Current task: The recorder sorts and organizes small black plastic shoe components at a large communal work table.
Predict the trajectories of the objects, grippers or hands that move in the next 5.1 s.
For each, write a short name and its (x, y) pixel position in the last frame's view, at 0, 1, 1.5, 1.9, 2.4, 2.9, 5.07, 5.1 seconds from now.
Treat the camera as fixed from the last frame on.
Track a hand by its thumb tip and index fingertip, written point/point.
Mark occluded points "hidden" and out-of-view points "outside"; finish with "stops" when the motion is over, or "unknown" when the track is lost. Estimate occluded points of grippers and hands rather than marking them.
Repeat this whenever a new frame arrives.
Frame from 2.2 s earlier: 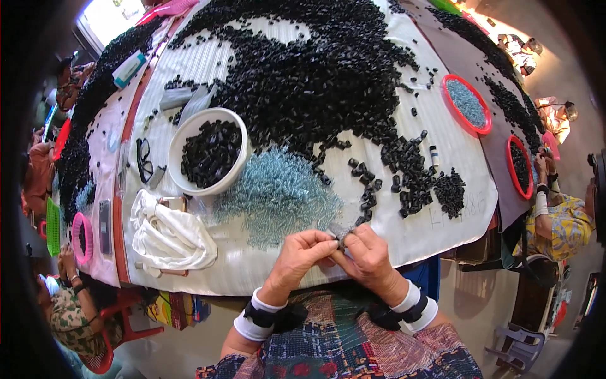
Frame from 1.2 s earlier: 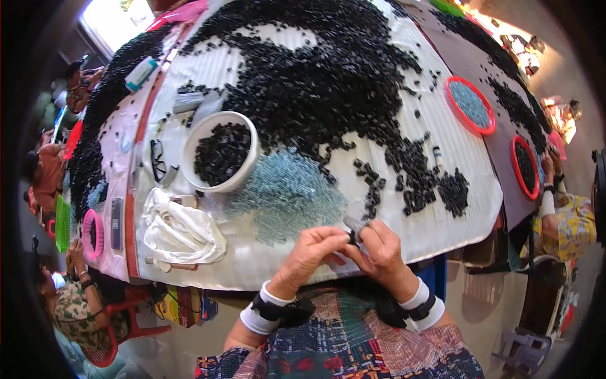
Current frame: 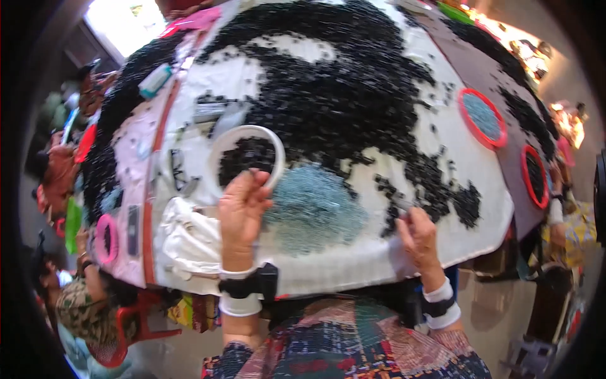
small black plastic cap: hidden (384, 216) (384, 209) (346, 262) (342, 246) (343, 243) (362, 241) (362, 241)
left hand: (242, 176)/(252, 172) (262, 198)/(275, 192) (346, 242)/(352, 239) (346, 256)/(347, 252) (339, 247)/(344, 242) (338, 246)/(342, 238) (364, 248)/(362, 236) (364, 249)/(361, 236)
right hand: (400, 222)/(407, 220) (408, 211)/(407, 199) (382, 217)/(387, 201) (348, 274)/(351, 256) (386, 230)/(385, 218) (368, 214)/(365, 203) (370, 237)/(369, 215) (370, 238)/(369, 216)

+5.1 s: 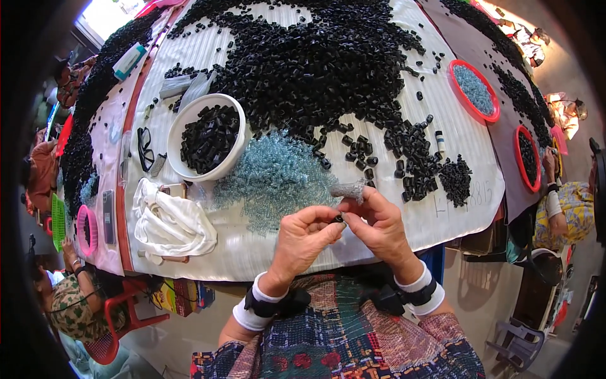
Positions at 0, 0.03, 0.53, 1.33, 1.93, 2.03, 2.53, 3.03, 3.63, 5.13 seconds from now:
left hand: (340, 227)/(338, 212) (340, 227)/(338, 213) (340, 226)/(334, 214) (334, 225)/(334, 217) (334, 224)/(333, 214) (333, 225)/(332, 215) (333, 226)/(332, 214) (332, 224)/(332, 211) (328, 230)/(328, 223) (326, 227)/(326, 217)
right hand: (348, 215)/(346, 189) (348, 215)/(346, 190) (344, 216)/(346, 195) (346, 223)/(346, 213) (345, 215)/(344, 204) (343, 218)/(342, 209) (345, 220)/(344, 211) (342, 217)/(338, 206) (353, 163)/(347, 142) (360, 190)/(354, 180)

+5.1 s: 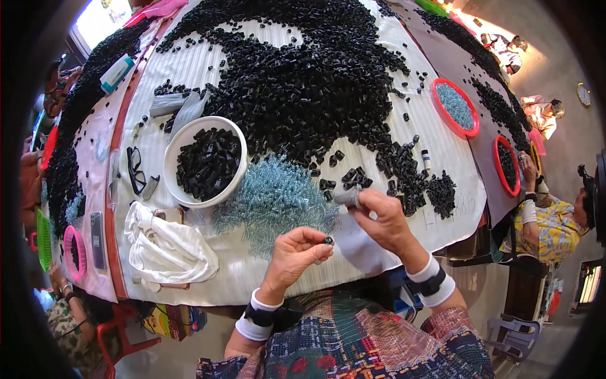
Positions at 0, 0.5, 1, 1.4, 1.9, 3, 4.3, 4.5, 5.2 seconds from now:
small black plastic cap: (329, 241) (339, 241) (339, 242) (339, 240) (337, 242) (339, 246) (281, 208) hidden hidden
small black plastic cap: hidden hidden hidden hidden hidden hidden (325, 184) (327, 184) (324, 236)
left hand: (326, 247)/(325, 238) (337, 249)/(335, 240) (338, 249)/(336, 240) (339, 247)/(336, 238) (335, 247)/(334, 241) (335, 248)/(336, 247) (277, 214)/(286, 209) (219, 184)/(226, 182) (315, 227)/(317, 220)
right hand: (356, 211)/(351, 202) (353, 241)/(354, 238) (347, 238)/(346, 219) (347, 236)/(350, 225) (346, 242)/(349, 236) (336, 255)/(346, 244) (350, 201)/(349, 186) (338, 188)/(334, 178) (329, 241)/(328, 224)

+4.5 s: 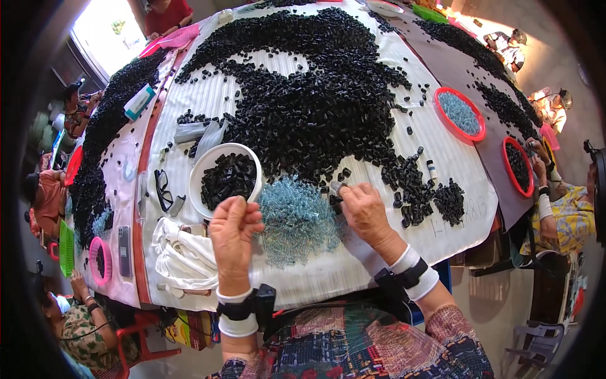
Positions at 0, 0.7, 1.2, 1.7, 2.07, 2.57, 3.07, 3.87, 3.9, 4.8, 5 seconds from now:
small black plastic cap: (335, 199) (331, 245) (321, 246) (324, 249) (325, 249) (324, 250) (323, 248) (336, 248) (337, 248) (332, 244) (329, 243)
left hand: (237, 201)/(243, 199) (323, 237)/(325, 232) (320, 248)/(321, 242) (323, 255)/(324, 248) (324, 256)/(325, 248) (324, 256)/(324, 249) (322, 254)/(322, 247) (339, 253)/(334, 244) (340, 252)/(334, 244) (339, 248)/(336, 239) (337, 247)/(333, 237)
right hand: (346, 202)/(342, 194) (336, 250)/(334, 234) (359, 224)/(350, 211) (376, 202)/(373, 194) (362, 198)/(358, 191) (369, 219)/(365, 212) (366, 222)/(362, 211) (355, 249)/(353, 240) (353, 250)/(352, 241) (348, 244)/(346, 228) (346, 245)/(344, 231)

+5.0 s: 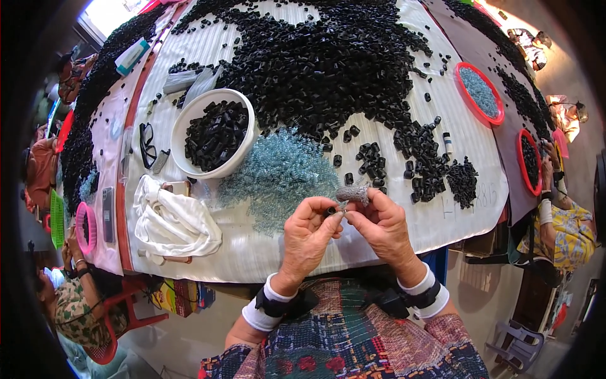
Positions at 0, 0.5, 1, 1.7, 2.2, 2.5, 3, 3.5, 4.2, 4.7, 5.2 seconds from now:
small black plastic cap: (330, 210) (323, 204) (337, 206) (344, 216) (344, 215) (343, 218) (344, 219) (345, 220) (341, 216) stops
small black plastic piece: hidden hidden hidden hidden hidden hidden hidden hidden (361, 192) (374, 206) (366, 207)
left hand: (339, 216)/(335, 204) (333, 206)/(331, 199) (334, 212)/(338, 200) (343, 224)/(341, 212) (342, 221)/(344, 212) (339, 224)/(339, 215) (340, 225)/(341, 217) (341, 228)/(342, 217) (337, 223)/(337, 214) stops
right hand: (349, 215)/(349, 198) (347, 212)/(349, 200) (352, 206)/(354, 190) (358, 214)/(357, 202) (360, 218)/(359, 207) (377, 189)/(376, 175) (371, 160)/(365, 150) (366, 161)/(358, 150) (365, 191)/(363, 170) (381, 209)/(377, 183) (370, 210)/(364, 195)

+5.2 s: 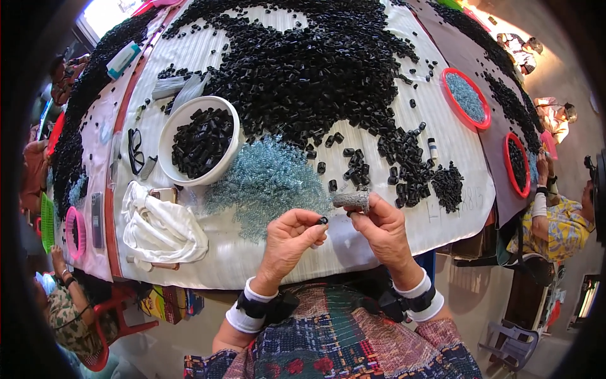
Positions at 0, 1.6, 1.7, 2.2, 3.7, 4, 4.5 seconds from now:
small black plastic cap: (323, 221) (335, 230) stops
small black plastic piece: (349, 213) (341, 225) (340, 225) (336, 227) (337, 237) (338, 238) (337, 233)
left hand: (321, 227)/(318, 218) (334, 238)/(332, 228) (333, 238)/(332, 229) (330, 234)/(330, 228) (332, 233)/(335, 231) (334, 234)/(335, 233) (323, 226)/(332, 230)
right hand: (354, 216)/(347, 201) (346, 227)/(346, 209) (344, 227)/(344, 210) (343, 231)/(347, 227) (331, 241)/(342, 228) (332, 244)/(342, 230) (332, 236)/(345, 228)

